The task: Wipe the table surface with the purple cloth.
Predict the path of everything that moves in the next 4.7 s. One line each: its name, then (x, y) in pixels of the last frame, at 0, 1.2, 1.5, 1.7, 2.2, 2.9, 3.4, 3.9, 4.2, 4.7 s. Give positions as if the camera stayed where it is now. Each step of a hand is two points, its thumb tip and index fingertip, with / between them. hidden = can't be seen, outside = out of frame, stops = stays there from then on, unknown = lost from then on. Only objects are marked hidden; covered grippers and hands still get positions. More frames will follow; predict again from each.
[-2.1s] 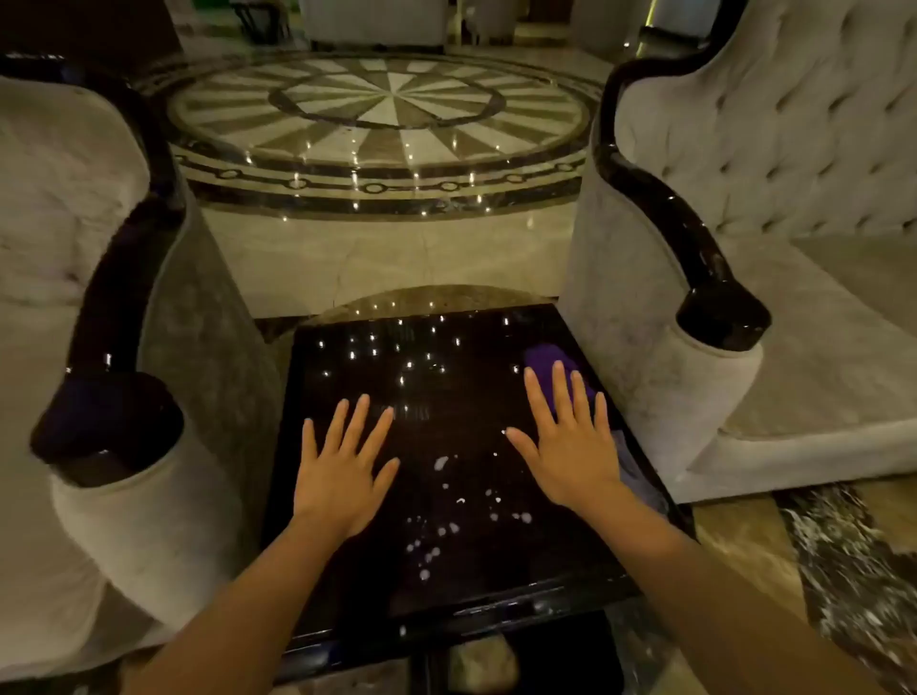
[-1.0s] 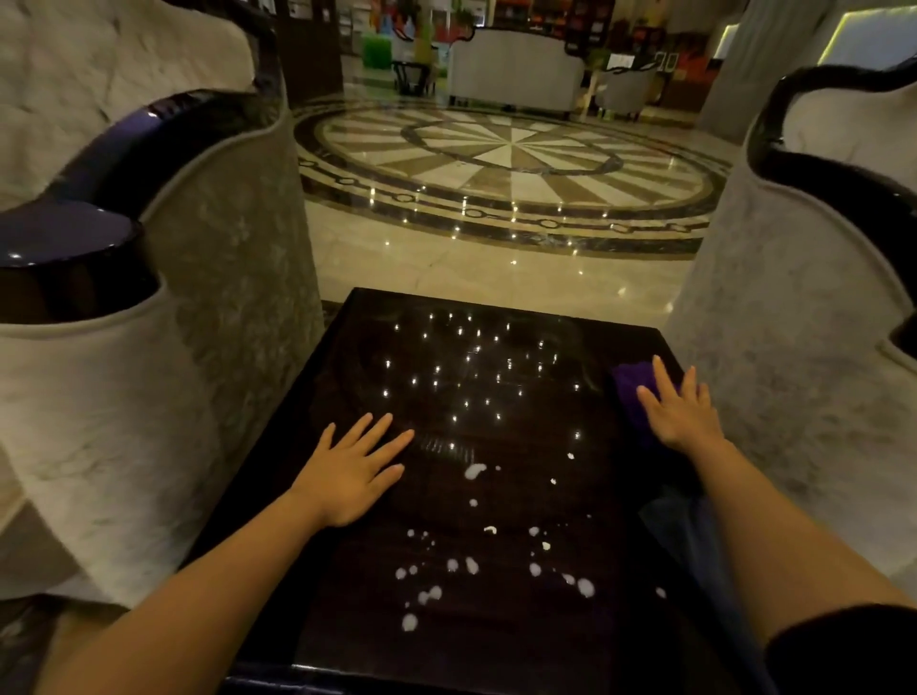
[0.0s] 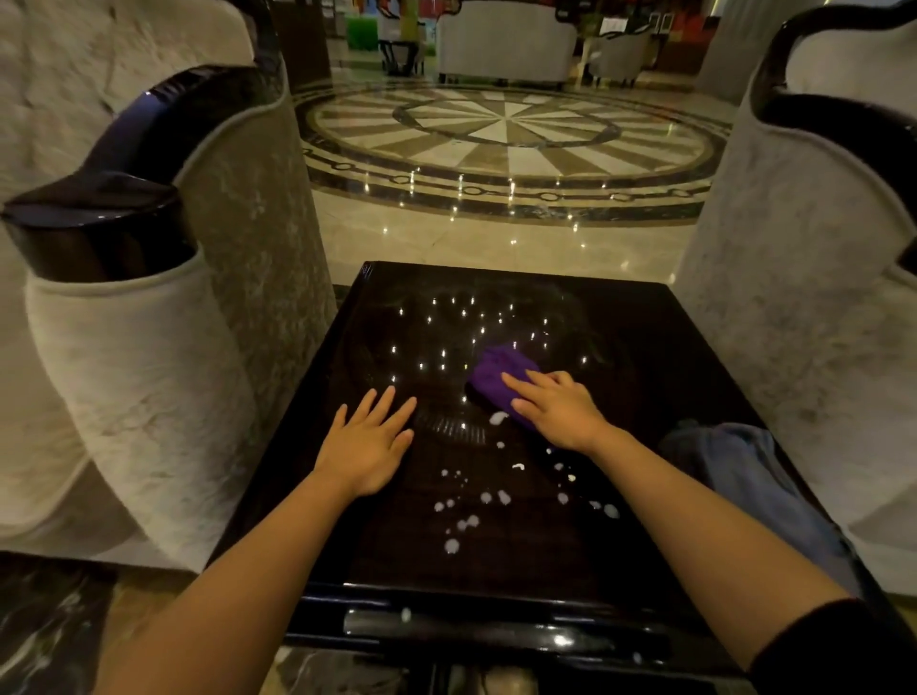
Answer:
purple cloth: (513, 384) (454, 515) (493, 560) (529, 597) (599, 553) (646, 443) (595, 434) (564, 511) (568, 584) (589, 592)
left hand: (408, 427)/(408, 393) (396, 444)/(391, 407) (395, 445)/(391, 407) (396, 443)/(391, 407) (397, 446)/(392, 409) (395, 445)/(392, 407) (397, 444)/(393, 407) (397, 446)/(393, 409) (404, 458)/(406, 419) (393, 480)/(397, 437)
right hand: (510, 396)/(501, 371) (480, 530)/(444, 516) (530, 583)/(490, 564) (564, 625)/(522, 603) (637, 574)/(598, 529) (648, 449)/(663, 417) (589, 419)/(582, 408) (564, 519)/(543, 488) (565, 594)/(538, 546) (584, 584)/(555, 524)

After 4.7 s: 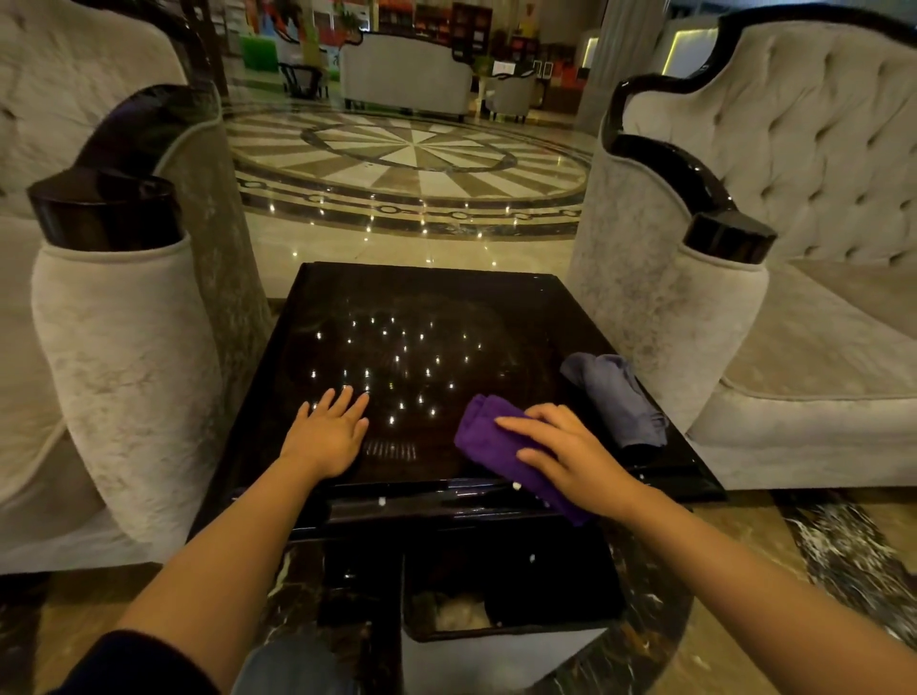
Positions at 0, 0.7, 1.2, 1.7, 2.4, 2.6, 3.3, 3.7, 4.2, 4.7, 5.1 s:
purple cloth: (516, 451) (401, 465) (448, 479) (570, 508) (556, 465) (590, 448) (615, 444) (580, 405) (562, 306) (557, 319) (556, 325)
left hand: (363, 418)/(361, 389) (371, 421)/(368, 389) (367, 418)/(366, 389) (368, 417)/(367, 389) (376, 404)/(374, 380) (389, 396)/(388, 371) (402, 395)/(401, 371) (426, 380)/(425, 359) (425, 359)/(421, 339) stops
right hand: (512, 446)/(490, 411) (393, 494)/(348, 468) (461, 503)/(412, 486) (586, 532)/(541, 511) (544, 460)/(521, 418) (579, 445)/(560, 407) (618, 469)/(603, 439) (582, 399)/(571, 378) (565, 290)/(559, 277) (564, 318)/(561, 302) (550, 320)/(555, 309)

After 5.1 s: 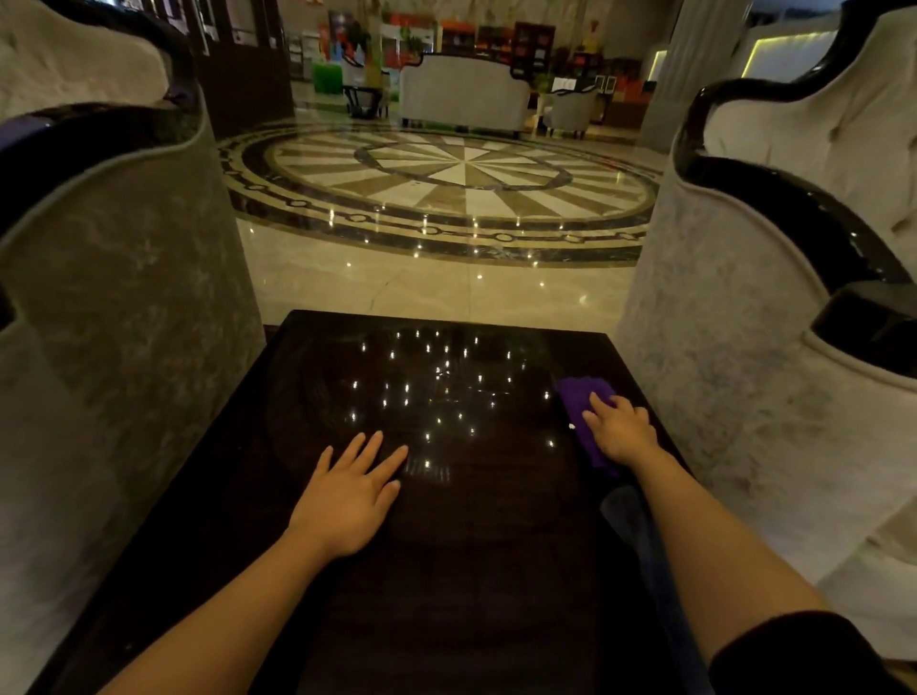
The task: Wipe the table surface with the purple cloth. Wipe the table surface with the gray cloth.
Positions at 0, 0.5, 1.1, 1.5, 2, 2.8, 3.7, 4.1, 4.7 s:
purple cloth: (593, 417) (535, 445) (545, 588) outside outside (624, 440) (623, 458) stops
gray cloth: (645, 559) (645, 559) (645, 559) (645, 559) (645, 559) (645, 559) (645, 559) (710, 606) (540, 432)
left hand: (398, 475)/(402, 437) (397, 476)/(403, 439) (385, 514)/(396, 473) (375, 556)/(388, 506) (370, 573)/(381, 520) (382, 482)/(387, 440) (388, 482)/(395, 444) (348, 500)/(358, 454) (293, 535)/(306, 485)
right hand: (585, 409)/(593, 390) (539, 448)/(525, 426) (559, 602)/(529, 559) outside/(518, 685) outside (626, 425)/(626, 405) (668, 499)/(678, 448) (647, 619)/(676, 522) (520, 430)/(518, 377)

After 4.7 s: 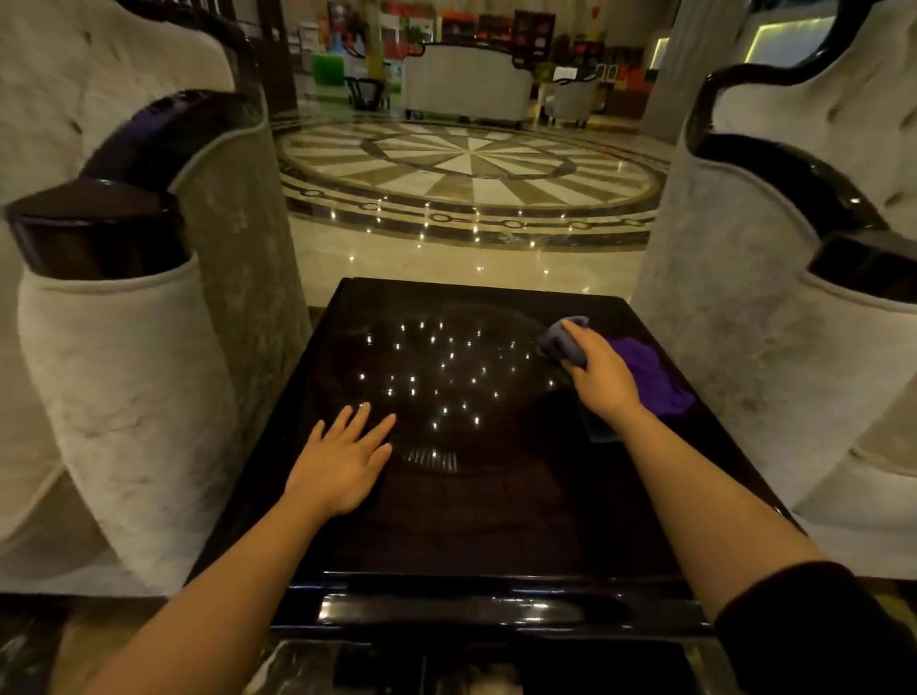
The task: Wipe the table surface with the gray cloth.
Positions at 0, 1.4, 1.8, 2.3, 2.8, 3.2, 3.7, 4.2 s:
gray cloth: (580, 365) (521, 591) (591, 365) (584, 409) (572, 561) (634, 484) (730, 479) (741, 485)
right hand: (565, 361)/(562, 319) (498, 618)/(471, 584) (577, 372)/(562, 338) (549, 408)/(549, 385) (533, 581)/(506, 538) (639, 508)/(612, 461) (664, 447)/(705, 423) (637, 444)/(668, 410)

